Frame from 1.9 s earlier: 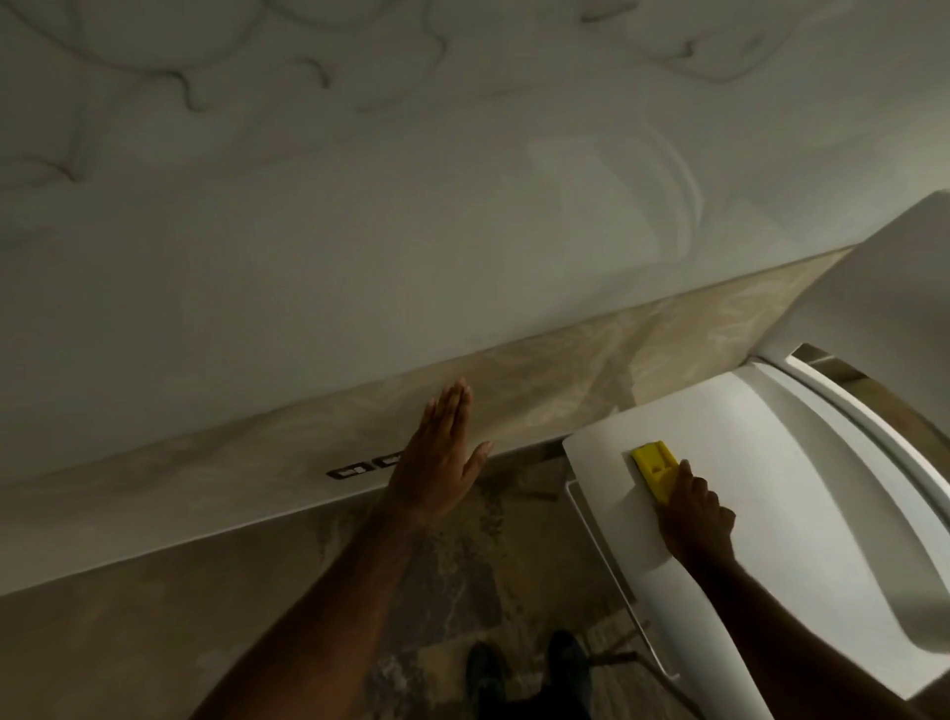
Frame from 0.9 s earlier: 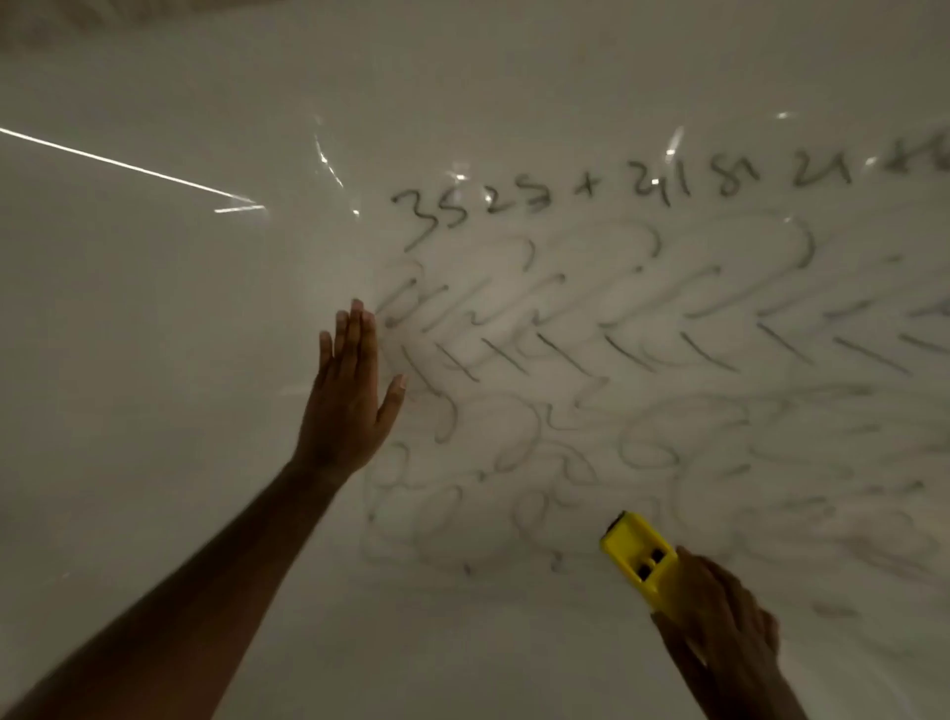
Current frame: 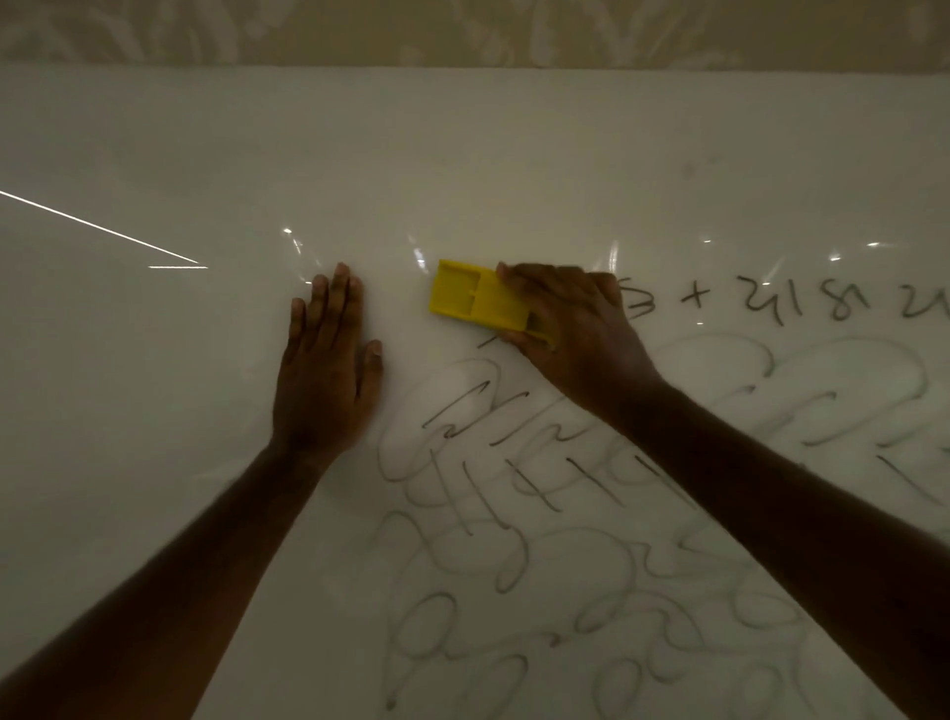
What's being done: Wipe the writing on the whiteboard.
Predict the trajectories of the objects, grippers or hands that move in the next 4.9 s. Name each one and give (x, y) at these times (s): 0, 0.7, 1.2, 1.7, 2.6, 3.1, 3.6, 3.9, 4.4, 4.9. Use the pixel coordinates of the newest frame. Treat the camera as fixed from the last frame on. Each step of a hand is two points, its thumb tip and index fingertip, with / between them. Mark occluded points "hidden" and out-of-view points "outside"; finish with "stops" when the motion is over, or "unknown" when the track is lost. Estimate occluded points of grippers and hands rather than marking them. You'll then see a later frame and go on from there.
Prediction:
yellow whiteboard eraser: (493, 300) (451, 324) (454, 315) (527, 304) (532, 330) (613, 235) (684, 281) (623, 283) (706, 241) (785, 280)
left hand: (366, 339)/(344, 280) (367, 343)/(344, 284) (361, 345)/(346, 287) (359, 347)/(347, 288) (414, 313)/(380, 251) (471, 305)/(437, 240) (501, 309)/(474, 243) (527, 295)/(500, 231) (552, 296)/(516, 229) (583, 307)/(550, 234)
right hand: (510, 332)/(513, 267) (481, 359)/(475, 295) (476, 347)/(475, 281) (540, 329)/(546, 266) (557, 356)/(554, 294) (621, 278)/(634, 212) (707, 310)/(715, 245) (650, 324)/(655, 259) (725, 276)/(739, 211) (805, 306)/(818, 241)

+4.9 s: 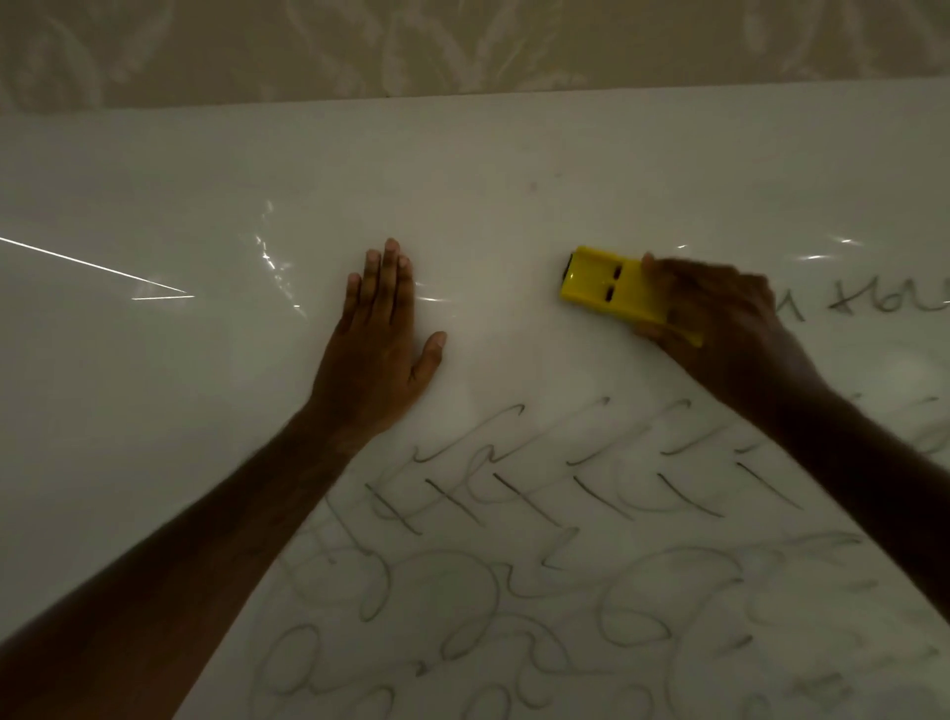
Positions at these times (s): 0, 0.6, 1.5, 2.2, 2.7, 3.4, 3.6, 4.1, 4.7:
yellow whiteboard eraser: (626, 291) (683, 296) (667, 302) (709, 331) (734, 289) (797, 320) (852, 318) (852, 328) (907, 332)
left hand: (439, 327)/(400, 257) (498, 318)/(460, 250) (544, 311)/(504, 239) (583, 307)/(556, 235) (611, 304)/(582, 229) (641, 298)/(603, 220) (645, 298)/(608, 220) (657, 291)/(620, 214) (680, 297)/(645, 219)
right hand: (644, 316)/(653, 251) (700, 319)/(710, 257) (692, 334)/(704, 270) (741, 364)/(751, 300) (755, 325)/(775, 260) (824, 362)/(844, 298) (875, 345)/(898, 280) (885, 364)/(901, 300) (931, 371)/(949, 306)

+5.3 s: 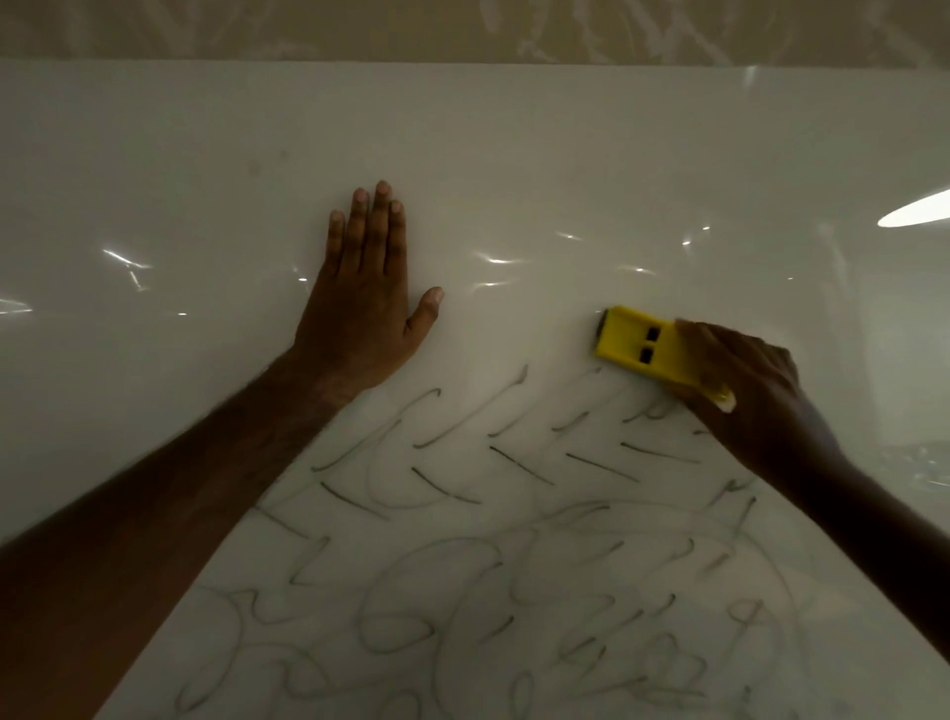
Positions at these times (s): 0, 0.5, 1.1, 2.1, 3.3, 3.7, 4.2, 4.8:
yellow whiteboard eraser: (659, 350) (651, 351) (633, 394) (533, 333) (368, 372) (384, 371) (329, 445) (256, 449)
left hand: (434, 283)/(387, 202) (434, 290)/(391, 208) (436, 302)/(396, 221) (324, 307)/(298, 230) (206, 351)/(173, 270) (150, 359)/(108, 275) (51, 362)/outside outside
right hand: (679, 387)/(686, 326) (670, 398)/(684, 336) (658, 432)/(667, 372) (547, 378)/(552, 313) (394, 412)/(388, 346) (395, 403)/(394, 333) (356, 468)/(339, 411) (279, 477)/(264, 424)

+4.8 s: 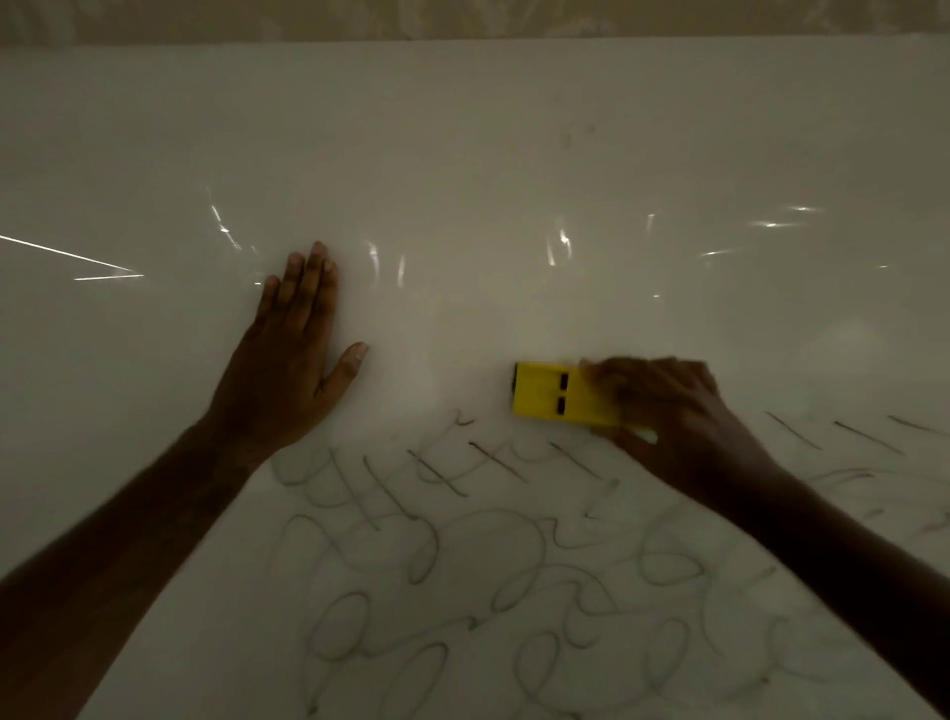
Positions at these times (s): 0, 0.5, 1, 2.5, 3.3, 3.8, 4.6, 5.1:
yellow whiteboard eraser: (576, 396) (498, 444) (415, 465) (328, 422) (381, 496) (425, 434) (558, 489) (558, 445)
left hand: (356, 342)/(321, 264) (312, 345)/(285, 271) (268, 353)/(240, 279) (229, 369)/(201, 301) (234, 386)/(191, 320) (285, 400)/(240, 333) (380, 394)/(342, 320) (433, 377)/(397, 303)
right hand: (599, 422)/(586, 374) (532, 456)/(515, 402) (449, 483)/(428, 428) (351, 454)/(343, 393) (425, 517)/(408, 465) (452, 459)/(445, 402) (586, 511)/(568, 460) (594, 476)/(584, 423)

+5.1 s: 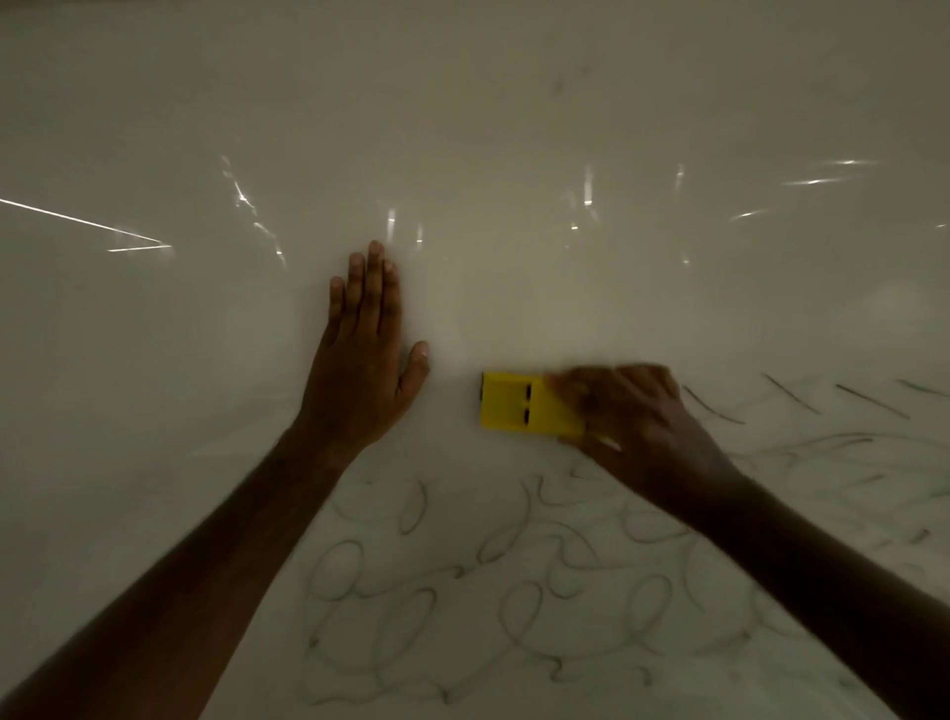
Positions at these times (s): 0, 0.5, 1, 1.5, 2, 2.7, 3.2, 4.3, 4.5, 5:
yellow whiteboard eraser: (542, 405) (601, 349) (698, 329) (773, 334) (797, 411) (865, 363) (834, 420) (905, 371) outside outside
left hand: (419, 338)/(382, 263) (487, 324)/(453, 248) (524, 316)/(479, 240) (564, 326)/(524, 248) (583, 321)/(547, 244) (631, 310)/(593, 232) (663, 311)/(627, 232) (737, 316)/(700, 237) (741, 318)/(705, 239) (783, 332)/(753, 248)
right hand: (577, 436)/(567, 383) (619, 381)/(622, 320) (705, 373)/(718, 308) (786, 368)/(807, 306) (828, 430)/(825, 369) (886, 398)/(898, 335) (875, 443)/(874, 384) (929, 406)/(943, 344) outside outside

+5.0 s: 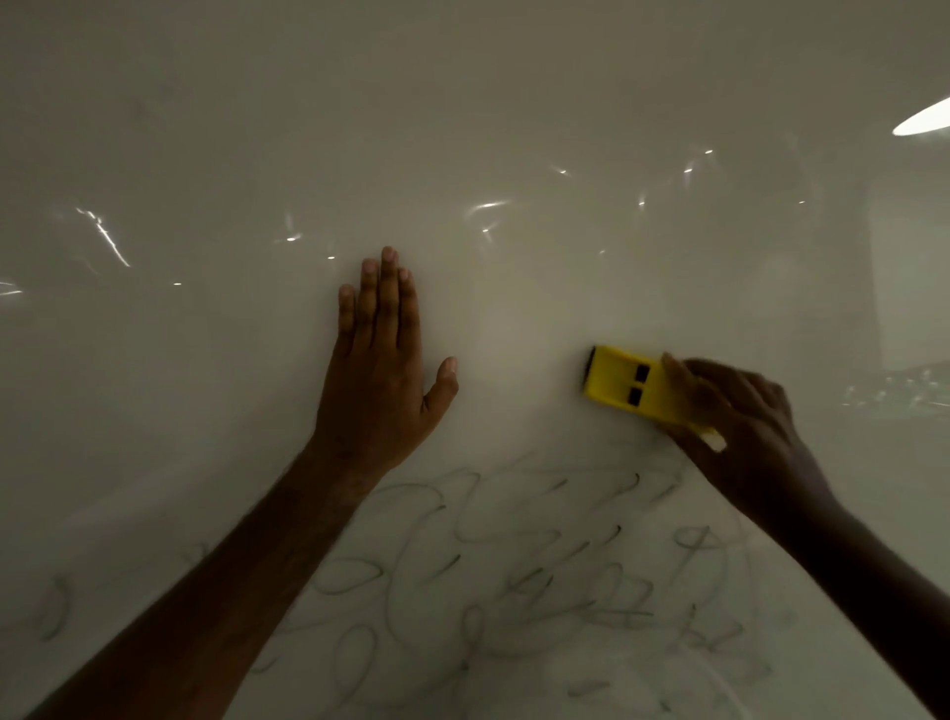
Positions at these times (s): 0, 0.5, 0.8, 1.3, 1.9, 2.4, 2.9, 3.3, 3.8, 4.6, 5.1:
yellow whiteboard eraser: (649, 389) (663, 406) (752, 395) (708, 435) (655, 441) (579, 502) (509, 530) (413, 517) (369, 496) (357, 544) (293, 575)
left hand: (445, 351)/(394, 268) (460, 354)/(410, 271) (464, 355)/(415, 273) (464, 358)/(417, 275) (463, 362)/(419, 276) (418, 389)/(389, 306) (328, 421)/(300, 338) (293, 437)/(266, 354) (235, 456)/(201, 374) (126, 486)/(82, 403) (60, 499)/(20, 418)
right hand: (679, 424)/(686, 361) (684, 442)/(695, 380) (747, 432)/(777, 372) (722, 472)/(736, 411) (675, 477)/(682, 414) (606, 515)/(597, 456) (539, 542)/(519, 491) (450, 532)/(429, 481) (409, 522)/(389, 469) (394, 552)/(365, 498) (334, 587)/(299, 536)

